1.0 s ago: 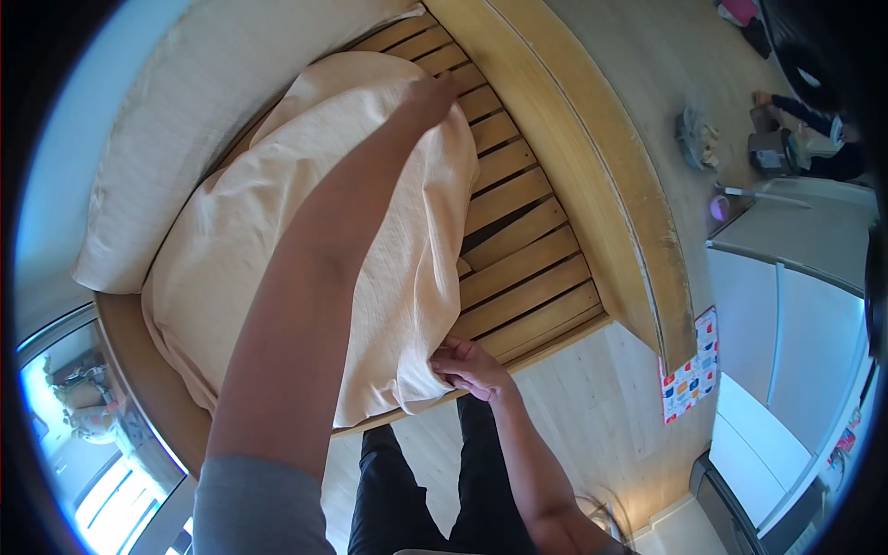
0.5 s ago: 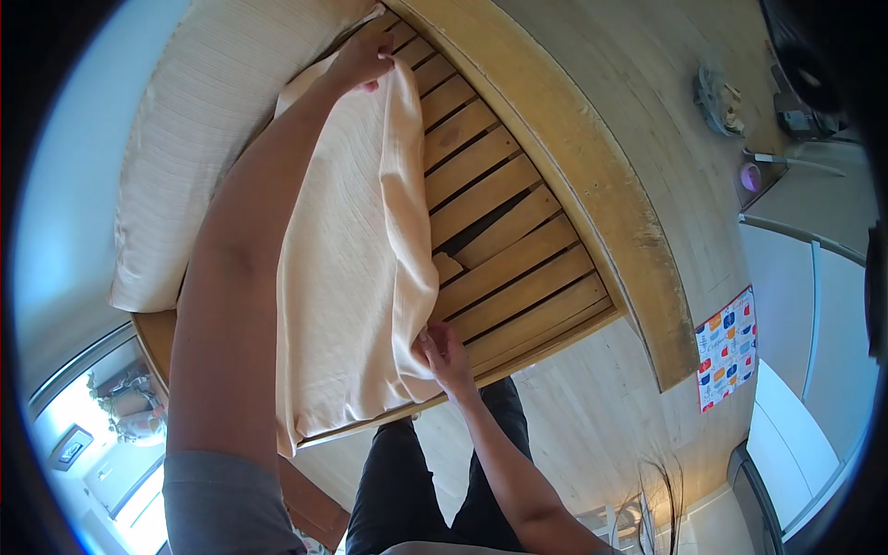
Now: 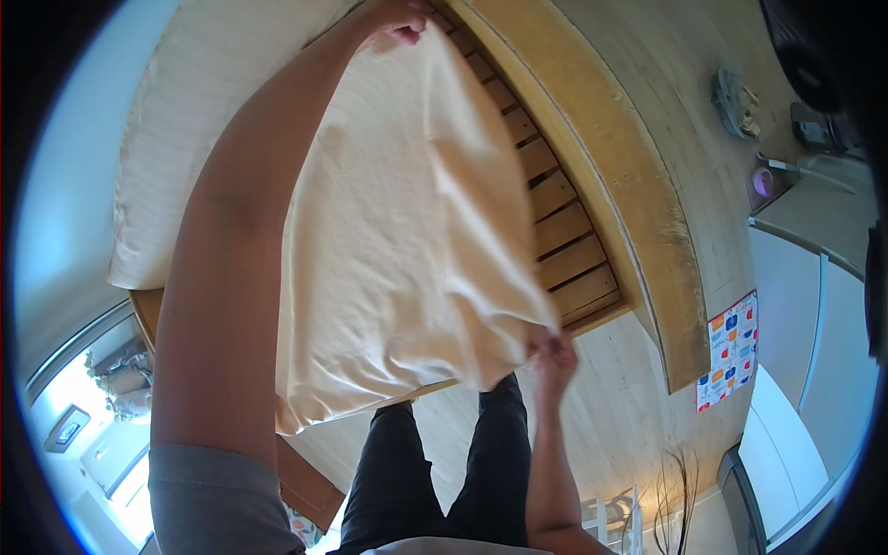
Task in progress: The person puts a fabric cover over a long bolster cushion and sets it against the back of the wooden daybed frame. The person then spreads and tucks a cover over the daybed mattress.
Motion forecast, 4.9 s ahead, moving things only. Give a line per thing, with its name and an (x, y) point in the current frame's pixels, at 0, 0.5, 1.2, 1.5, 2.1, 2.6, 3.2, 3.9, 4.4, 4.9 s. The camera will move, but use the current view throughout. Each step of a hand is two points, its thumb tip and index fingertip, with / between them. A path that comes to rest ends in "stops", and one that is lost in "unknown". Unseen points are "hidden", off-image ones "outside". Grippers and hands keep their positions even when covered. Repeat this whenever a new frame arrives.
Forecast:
peach fabric mattress cover: (382, 243) (334, 189) (365, 208) (398, 212) (350, 262) (306, 304) (289, 299) (303, 274) stops
left hand: (427, 19)/(429, 15) (421, 65)/(415, 33) (292, 64)/(285, 45) (437, 61)/(441, 37) (373, 313)/(364, 304) (298, 412)/(292, 401) (281, 412)/(281, 409) (281, 421)/(274, 412) (276, 328)/(259, 305) (256, 245)/(238, 217)
right hand: (542, 332)/(540, 335) (585, 313)/(590, 298) (535, 283)/(551, 255) (543, 278)/(559, 250) (518, 339)/(518, 306) (515, 316)/(516, 280) (458, 347)/(459, 325) (449, 527)/(458, 518) (419, 398)/(418, 380) (438, 356)/(451, 324)

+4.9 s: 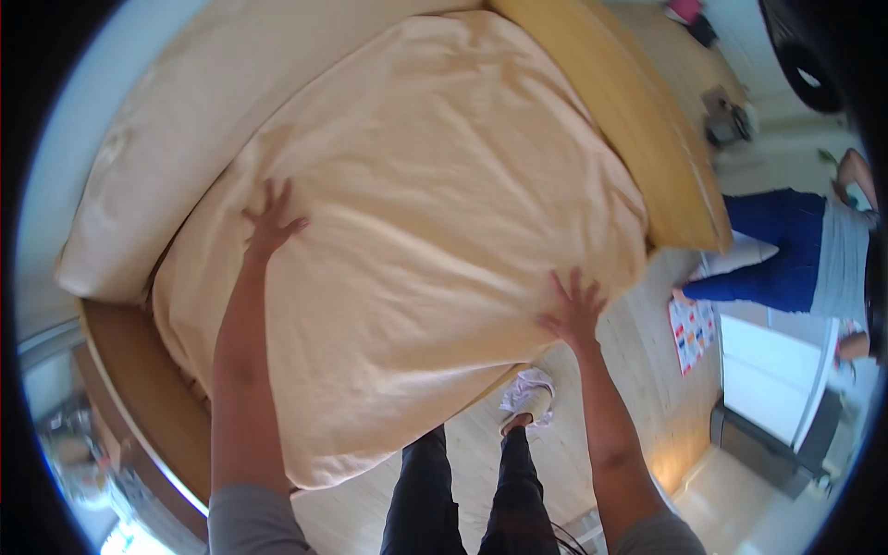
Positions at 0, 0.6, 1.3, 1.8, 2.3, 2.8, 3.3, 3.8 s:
peach fabric mattress cover: (395, 243) (350, 272) (309, 303) (275, 333) (324, 314) (354, 296) (350, 294) (386, 273)
left hand: (305, 221)/(287, 184) (356, 455)/(308, 430) (204, 289)/(175, 281) (279, 405)/(255, 401) (283, 421)/(260, 419) (422, 405)/(373, 375) (423, 421)/(376, 389) (390, 513)/(373, 489)
right hand: (544, 311)/(561, 271) (599, 218)/(610, 195) unknown

